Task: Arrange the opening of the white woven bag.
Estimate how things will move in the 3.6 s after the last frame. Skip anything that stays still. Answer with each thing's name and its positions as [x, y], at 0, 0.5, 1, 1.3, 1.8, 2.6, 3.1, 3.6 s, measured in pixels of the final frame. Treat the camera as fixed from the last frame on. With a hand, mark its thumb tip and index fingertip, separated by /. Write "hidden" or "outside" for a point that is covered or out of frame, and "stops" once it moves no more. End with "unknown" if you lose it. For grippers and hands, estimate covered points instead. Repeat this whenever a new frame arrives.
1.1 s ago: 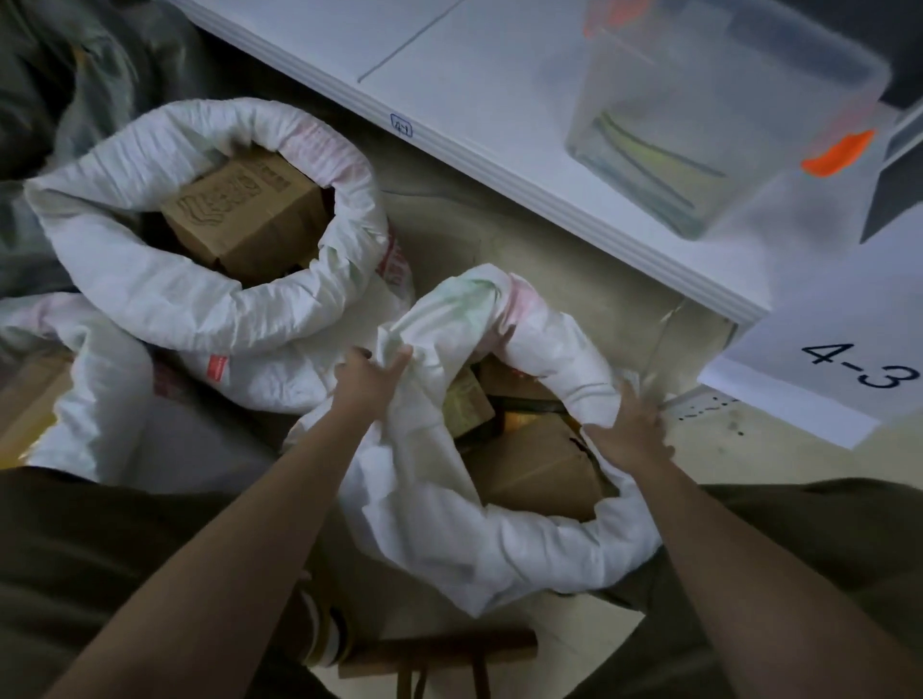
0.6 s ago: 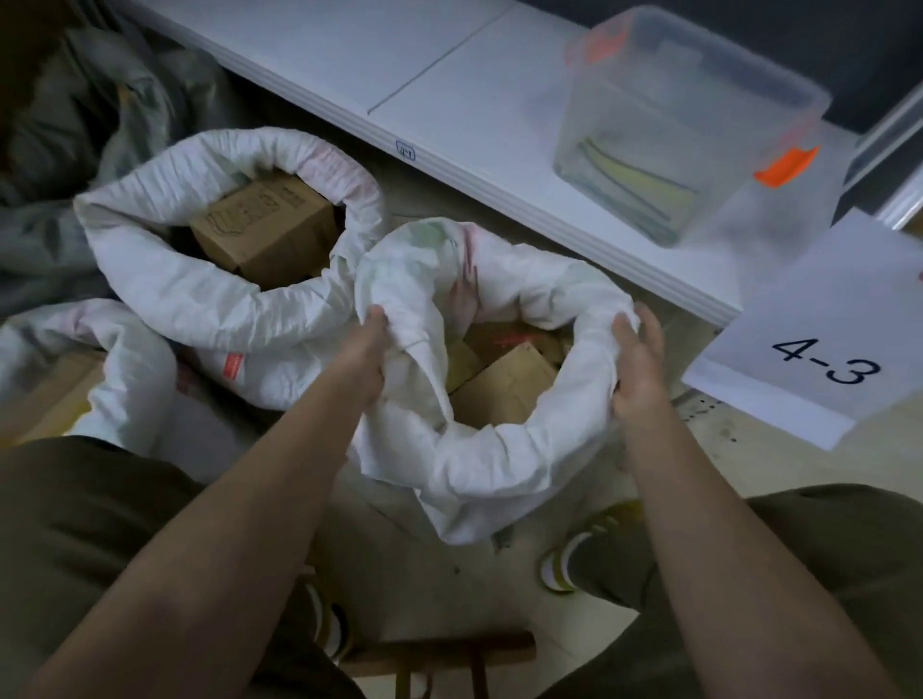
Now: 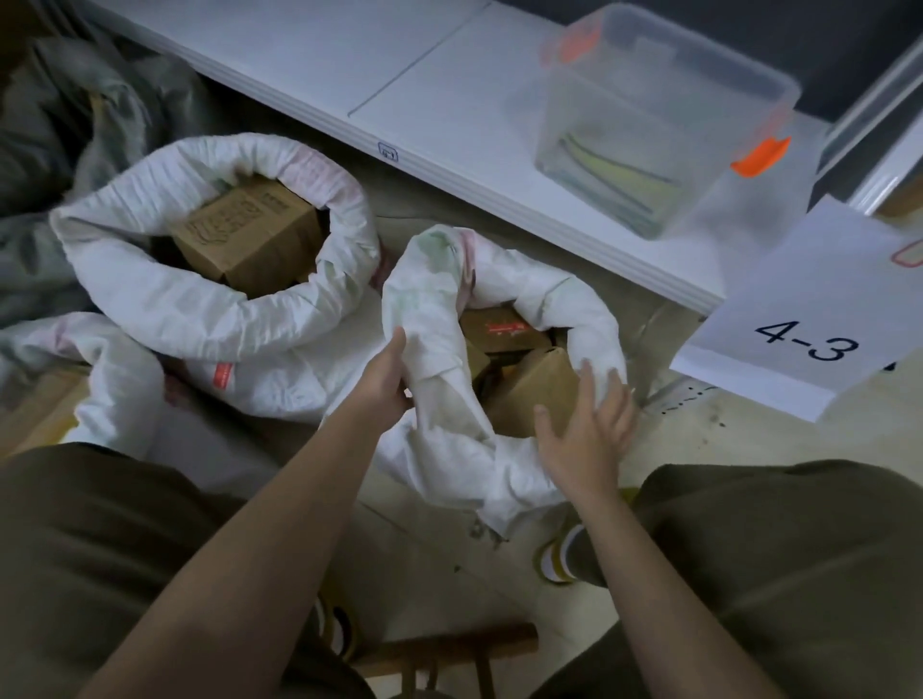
white woven bag holding small cardboard boxes: [498, 375] [494, 378] [507, 390] [513, 373] [497, 360] [480, 351] [484, 354] [481, 380]
left hand: [407, 323]/[429, 342] [409, 360]/[422, 375] [477, 378]/[479, 412] [462, 332]/[480, 363] [422, 380]/[463, 336] [432, 415]/[426, 340] [419, 388]/[422, 359] [383, 388]/[361, 386]
right hand: [537, 405]/[587, 359] [411, 451]/[478, 377] [450, 450]/[506, 380] [455, 453]/[527, 377] [496, 393]/[468, 368] [512, 389]/[500, 385] [569, 381]/[585, 378] [575, 423]/[602, 371]

